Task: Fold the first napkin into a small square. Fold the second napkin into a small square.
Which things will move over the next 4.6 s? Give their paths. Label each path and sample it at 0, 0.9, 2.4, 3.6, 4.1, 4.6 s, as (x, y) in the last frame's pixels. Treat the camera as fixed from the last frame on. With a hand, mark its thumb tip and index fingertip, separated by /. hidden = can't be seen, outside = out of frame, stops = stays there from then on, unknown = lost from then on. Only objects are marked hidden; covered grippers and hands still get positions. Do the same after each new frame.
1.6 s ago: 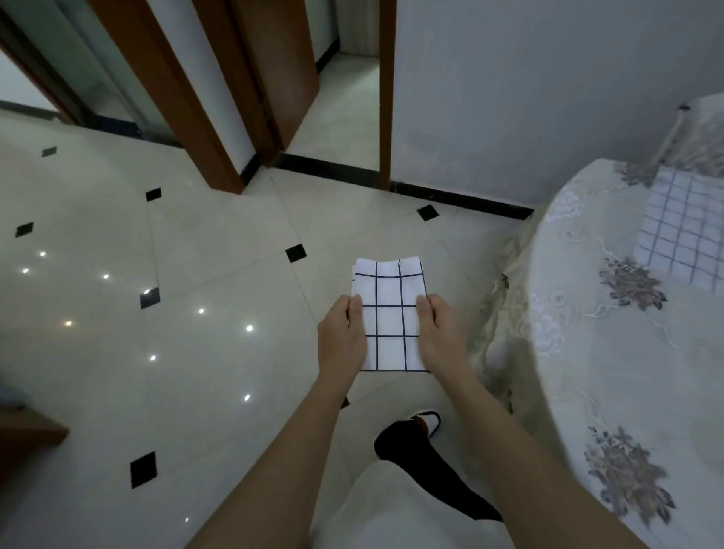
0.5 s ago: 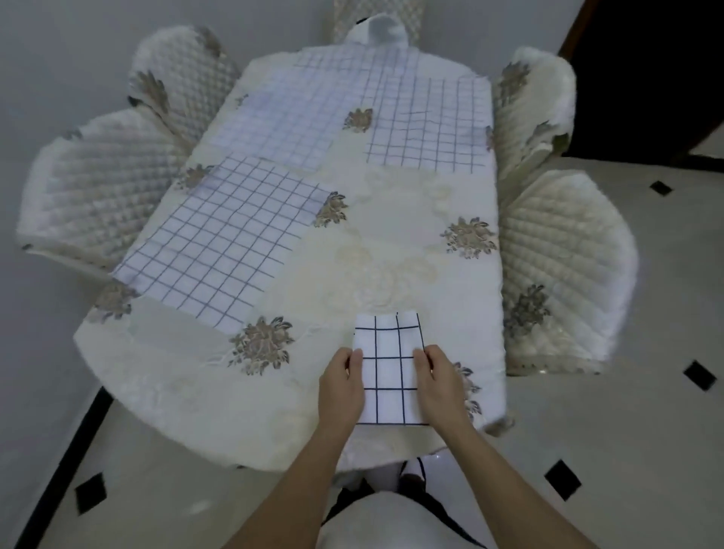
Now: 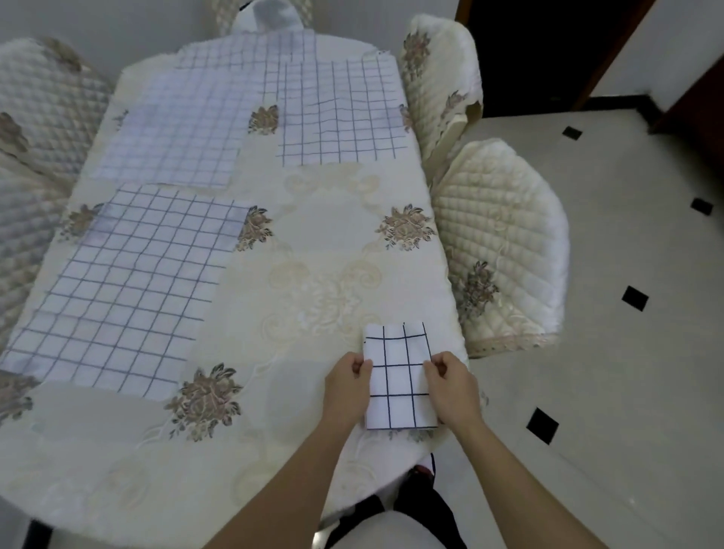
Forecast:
white grid-pattern napkin: (399, 376) (391, 355) stops
left hand: (367, 362)/(368, 372) (359, 342)/(357, 351) (548, 266)/(532, 219) outside outside outside
right hand: (429, 363)/(426, 370) (419, 338)/(421, 351) (602, 284)/(616, 252) outside outside outside

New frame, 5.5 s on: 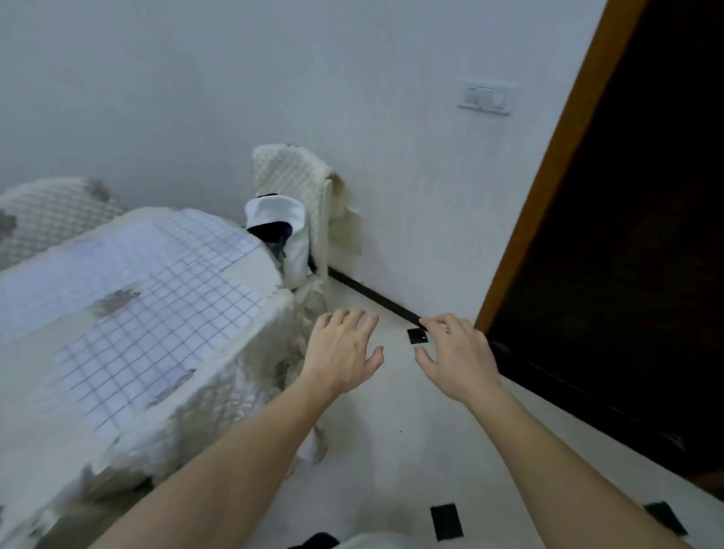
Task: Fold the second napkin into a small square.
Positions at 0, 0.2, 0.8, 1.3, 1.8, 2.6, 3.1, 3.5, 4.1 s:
white grid-pattern napkin: (147, 345) (147, 345) (147, 345) (147, 345) (147, 345) (147, 345) (147, 345) (165, 330) (169, 343)
left hand: (381, 347)/(371, 319) (321, 330)/(309, 306) (196, 306)/(185, 296) (164, 368)/(155, 355) (168, 382)/(157, 376) (146, 390)/(150, 377) (136, 386)/(144, 381) (136, 380)/(141, 381) (112, 383)/(116, 397)
right hand: (419, 346)/(424, 324) (355, 329)/(358, 307) (247, 270)/(248, 258) (214, 320)/(199, 313) (226, 343)/(210, 337) (221, 340)/(211, 335) (235, 329)/(219, 330) (259, 313)/(242, 318) (208, 292)/(220, 301)

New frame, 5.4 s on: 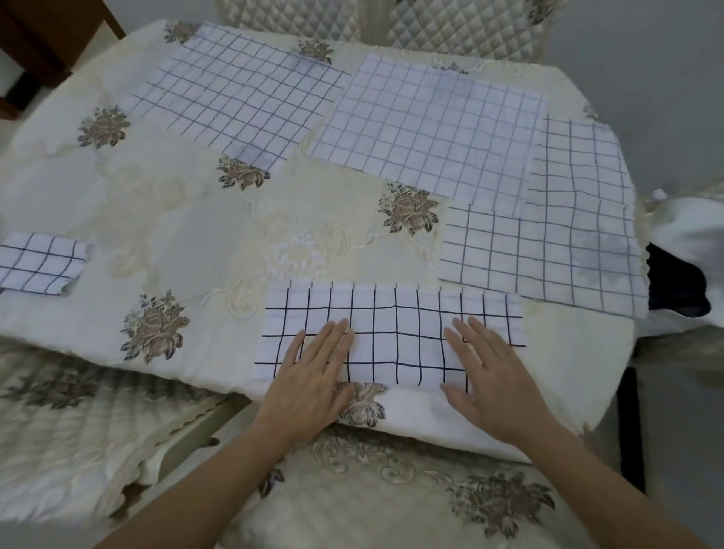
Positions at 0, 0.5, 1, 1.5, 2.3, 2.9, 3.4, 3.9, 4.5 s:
left hand: (353, 384)/(346, 333) (341, 368)/(335, 324) (328, 366)/(326, 325) (395, 358)/(383, 306) (367, 358)/(356, 324) (393, 338)/(388, 297) (382, 345)/(375, 302) (362, 344)/(356, 301) (358, 341)/(357, 298)
right hand: (446, 381)/(453, 333) (451, 368)/(465, 328) (472, 362)/(490, 324) (386, 347)/(393, 313) (432, 333)/(445, 301) (456, 340)/(472, 307) (455, 345)/(472, 309) (364, 337)/(381, 302) (397, 324)/(427, 297)

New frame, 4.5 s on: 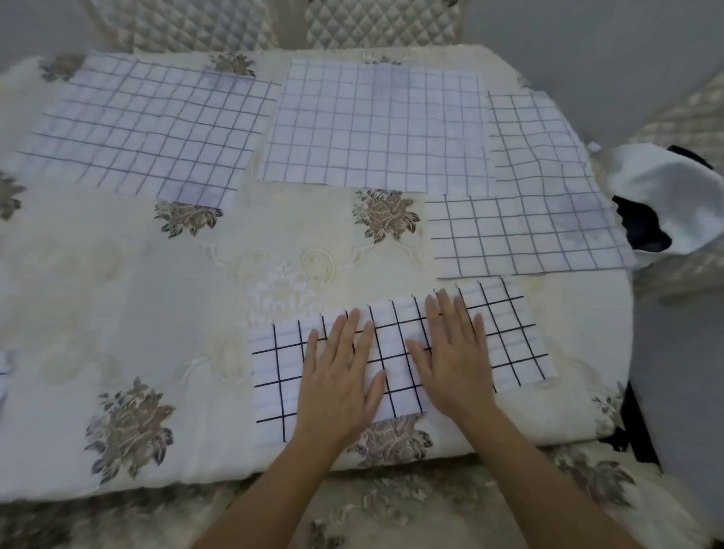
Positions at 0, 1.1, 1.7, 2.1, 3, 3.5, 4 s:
white grid-pattern napkin: (398, 359) (435, 375) (459, 369) (489, 368) (396, 367) (382, 368) (366, 370)
left hand: (380, 371)/(365, 325) (524, 332)/(543, 325) (542, 326)/(554, 321) (575, 292)/(577, 296) (359, 327)/(369, 331) (307, 361)/(317, 362) (286, 442)/(301, 420)
right hand: (416, 340)/(436, 302) (537, 340)/(559, 345) (552, 340)/(564, 346) (594, 315)/(619, 347) (394, 395)/(396, 377) (348, 434)/(346, 412) (337, 412)/(338, 394)

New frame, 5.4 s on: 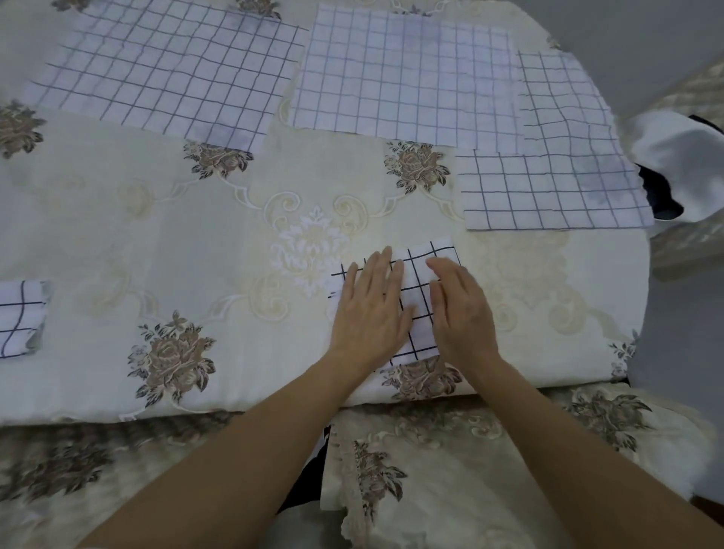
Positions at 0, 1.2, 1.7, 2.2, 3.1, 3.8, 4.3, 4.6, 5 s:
white grid-pattern napkin: (405, 308) (400, 308) (409, 301) (407, 304) (410, 320) (462, 285) (460, 278) (439, 279) (427, 290)
left hand: (409, 304)/(392, 267) (400, 313)/(372, 270) (409, 336)/(398, 287) (406, 318)/(389, 288) (459, 274)/(466, 274) (457, 330)/(475, 325) (449, 349)/(477, 332) (443, 352)/(465, 327) (398, 354)/(397, 316)
right hand: (438, 280)/(432, 262) (415, 289)/(431, 248) (384, 328)/(396, 283) (450, 318)/(470, 274) (466, 309)/(480, 310) (526, 281)/(522, 277) (522, 270)/(521, 277) (481, 290)/(478, 290) (440, 308)/(437, 307)

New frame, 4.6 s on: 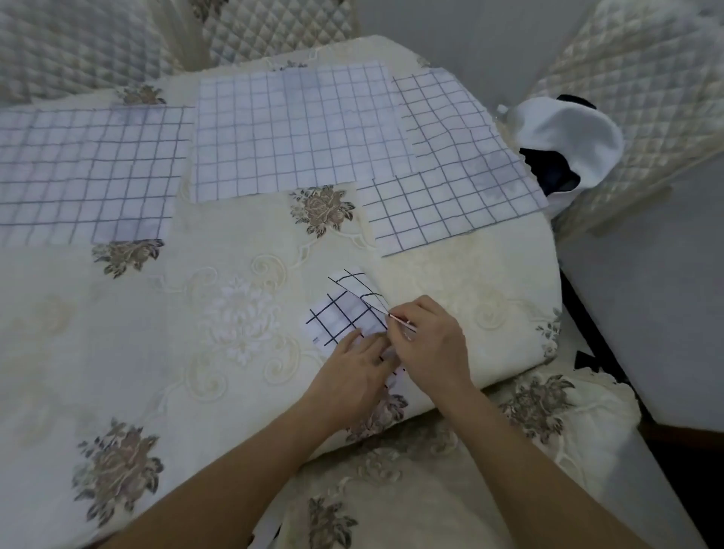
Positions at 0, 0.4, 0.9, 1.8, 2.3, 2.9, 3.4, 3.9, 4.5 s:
white grid-pattern napkin: (356, 317) (346, 331) (349, 333) (354, 342) (357, 341) (352, 341) (360, 338) (358, 339) (353, 336)
left hand: (381, 383)/(395, 354) (335, 399)/(332, 360) (331, 404)/(327, 363) (341, 357)/(328, 323) (367, 339)/(332, 309) (360, 341)/(323, 311) (345, 343)/(305, 323) (347, 337)/(314, 313) (376, 354)/(336, 323)
right hand: (391, 319)/(390, 319) (360, 345)/(361, 344) (353, 370)/(352, 362) (376, 344)/(373, 349) (356, 309)/(343, 298) (332, 330)/(331, 289) (383, 295)/(373, 271) (360, 325)/(353, 284) (362, 352)/(349, 313)

